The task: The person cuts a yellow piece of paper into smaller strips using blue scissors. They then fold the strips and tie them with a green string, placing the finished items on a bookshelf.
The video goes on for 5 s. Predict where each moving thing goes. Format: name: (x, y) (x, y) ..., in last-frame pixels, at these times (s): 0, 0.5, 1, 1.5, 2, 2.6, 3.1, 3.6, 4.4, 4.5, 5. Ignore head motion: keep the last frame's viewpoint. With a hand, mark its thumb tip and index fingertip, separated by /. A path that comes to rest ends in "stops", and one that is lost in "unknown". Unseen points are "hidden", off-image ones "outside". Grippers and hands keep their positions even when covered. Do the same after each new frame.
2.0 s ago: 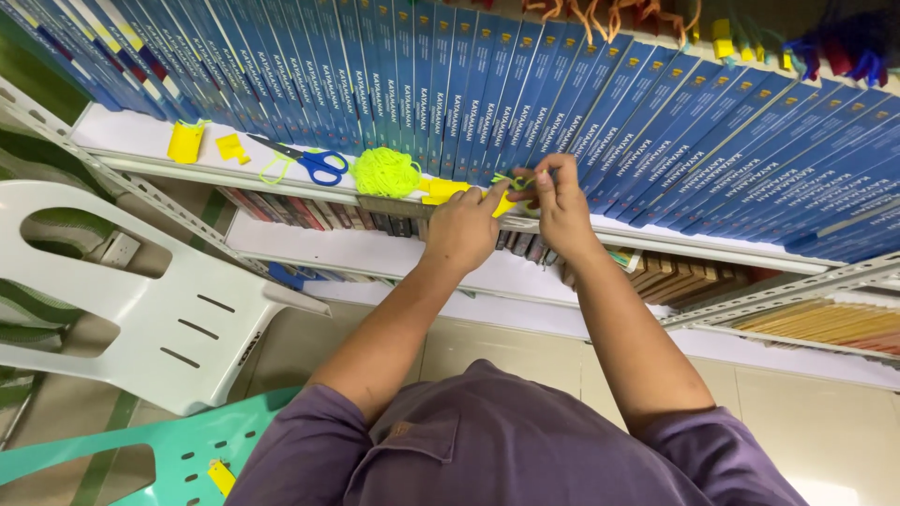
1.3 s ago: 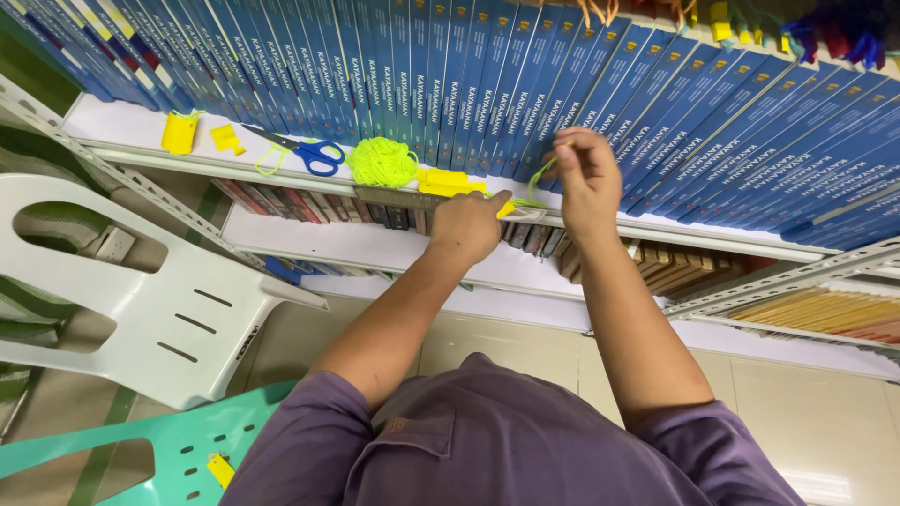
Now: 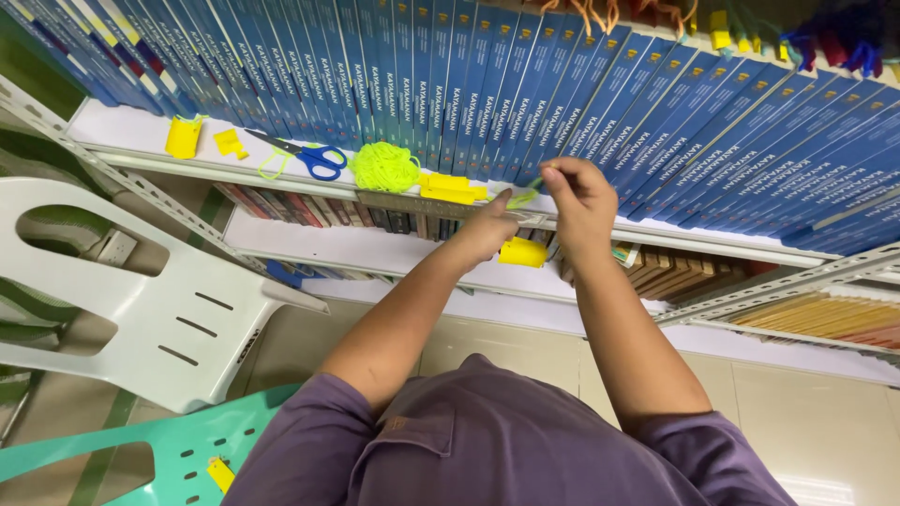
yellow folded paper piece: (523, 253) (507, 208) (481, 211) (455, 209) (416, 202) (394, 207) (381, 208) (380, 222) (373, 207) (368, 208) (363, 213)
looped neon green string: (525, 197) (512, 189) (500, 180) stops
left hand: (514, 226)/(511, 187) (492, 220)/(496, 185) (471, 227)/(477, 221) (444, 226)/(452, 216) (406, 219)/(416, 206) (382, 232)/(398, 213) (377, 240)/(385, 216) (359, 245)/(353, 230) (364, 240)/(373, 229) (361, 237)/(371, 234) (358, 238)/(360, 235)
right hand: (548, 172)/(548, 167) (532, 225)/(525, 209) (490, 238)/(492, 230) (465, 236)/(464, 227) (427, 233)/(422, 223) (396, 236)/(394, 226) (388, 239)/(385, 230) (405, 239)/(398, 241) (357, 253)/(361, 231) (347, 255)/(356, 232) (361, 251)/(357, 234)

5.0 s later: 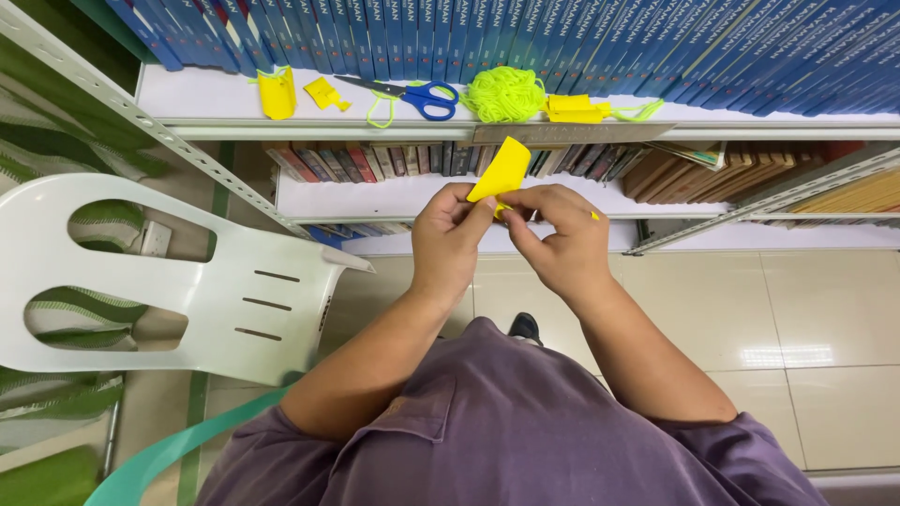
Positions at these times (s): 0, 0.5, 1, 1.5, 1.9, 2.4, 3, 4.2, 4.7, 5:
yellow folded paper piece: (501, 171) (506, 165) (500, 164) (504, 171) (510, 170) (504, 162) (511, 168) (484, 186) (512, 234) (547, 247)
short neon green string: hidden hidden hidden hidden (503, 218) hidden hidden (502, 215) (527, 220) (555, 235)
left hand: (490, 201)/(490, 197) (487, 200)/(491, 189) (491, 203)/(491, 190) (498, 208)/(502, 197) (496, 208)/(498, 195) (490, 199)/(489, 191) (495, 209)/(491, 189) (489, 217)/(474, 199) (504, 218)/(515, 205) (535, 255)/(537, 247)
right hand: (509, 215)/(507, 197) (507, 203)/(517, 194) (510, 205)/(515, 192) (516, 202)/(522, 194) (522, 201)/(524, 192) (517, 206)/(521, 198) (511, 207)/(520, 199) (520, 220)/(517, 209) (535, 224)/(534, 215) (566, 237)/(563, 227)

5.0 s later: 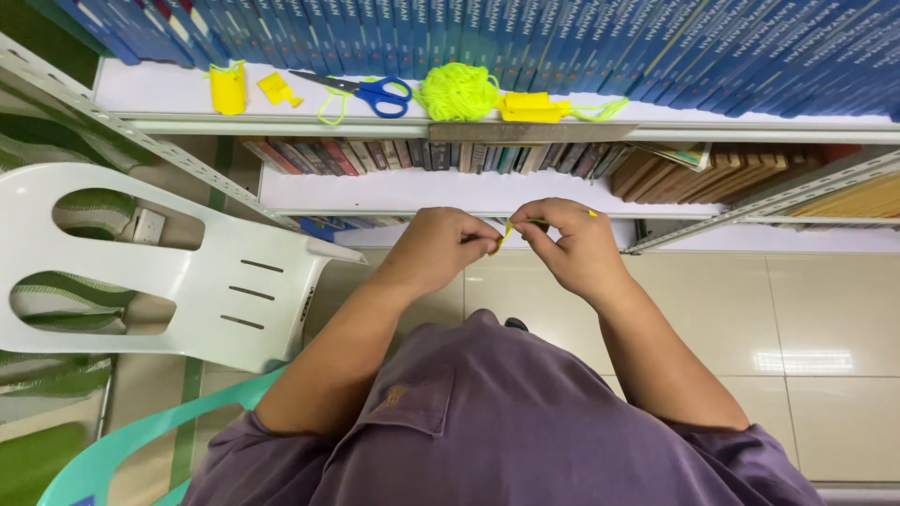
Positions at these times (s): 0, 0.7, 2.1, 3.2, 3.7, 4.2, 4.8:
yellow folded paper piece: (503, 236) (557, 251) (576, 279) (624, 281) (606, 270) (616, 269) (592, 279)
short neon green string: (512, 224) hidden (593, 256) (606, 244) (611, 247) (615, 246) hidden
left hand: (492, 244)/(495, 236) (547, 230)/(543, 250) (563, 237)/(573, 248) (594, 246)/(594, 245) (602, 256)/(602, 252) (581, 237)/(586, 256) (572, 247)/(580, 264)
right hand: (522, 226)/(519, 216) (579, 250)/(577, 237) (612, 281)/(613, 268) (631, 248)/(629, 240) (632, 273)/(636, 269) (646, 274)/(649, 277) (640, 273)/(632, 275)

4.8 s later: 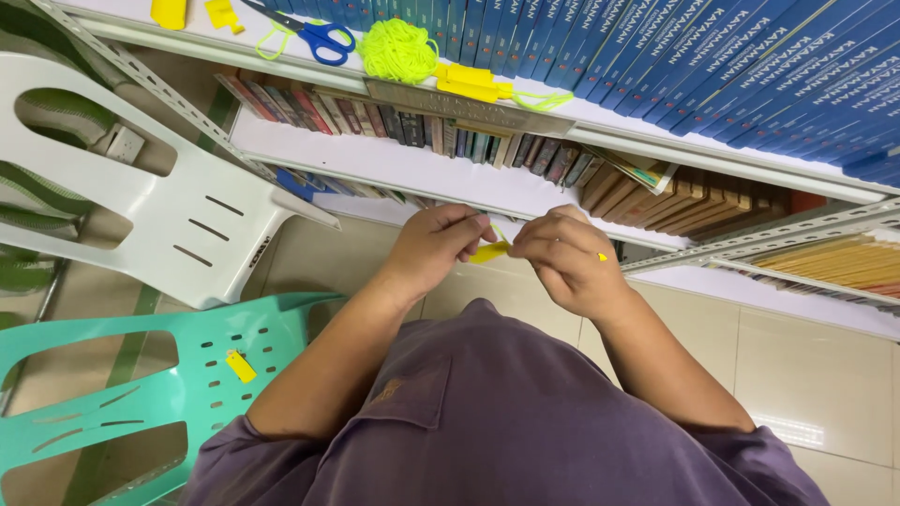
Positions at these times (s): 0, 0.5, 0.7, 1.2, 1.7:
yellow folded paper piece: (489, 253) (512, 279) (522, 278) (522, 273) (527, 233)
left hand: (481, 220)/(488, 240) (500, 238)/(505, 233) (503, 242)/(508, 240) (514, 237)/(512, 228) (495, 224)/(497, 216)
right hand: (531, 254)/(519, 252) (517, 238)/(517, 230) (516, 237)/(518, 227) (521, 229)/(518, 215) (505, 250)/(521, 210)

